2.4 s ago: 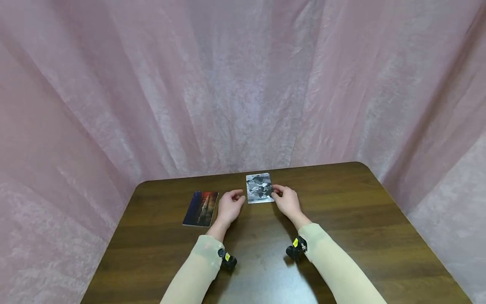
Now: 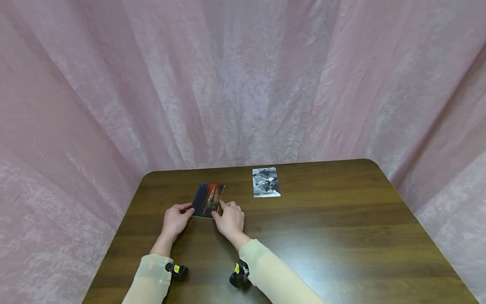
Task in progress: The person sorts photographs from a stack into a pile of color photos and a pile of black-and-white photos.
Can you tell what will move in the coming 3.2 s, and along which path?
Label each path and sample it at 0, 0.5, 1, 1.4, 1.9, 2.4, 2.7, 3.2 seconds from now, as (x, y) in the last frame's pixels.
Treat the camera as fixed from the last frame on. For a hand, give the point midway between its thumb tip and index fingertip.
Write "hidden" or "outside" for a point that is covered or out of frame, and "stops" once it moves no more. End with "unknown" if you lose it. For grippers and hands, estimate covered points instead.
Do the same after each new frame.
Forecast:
color photo of a sunset cityscape: (208, 201) (208, 201) (207, 201) (208, 201) (207, 202) (207, 201) (207, 201) (220, 203)
left hand: (191, 206) (191, 206) (189, 203) (190, 204) (190, 205) (189, 203) (191, 203) (206, 207)
right hand: (214, 205) (214, 206) (214, 203) (215, 206) (214, 207) (213, 205) (215, 205) (230, 204)

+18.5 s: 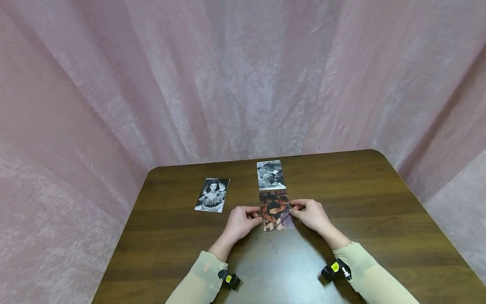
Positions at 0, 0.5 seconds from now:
left hand: (259, 213) (244, 210)

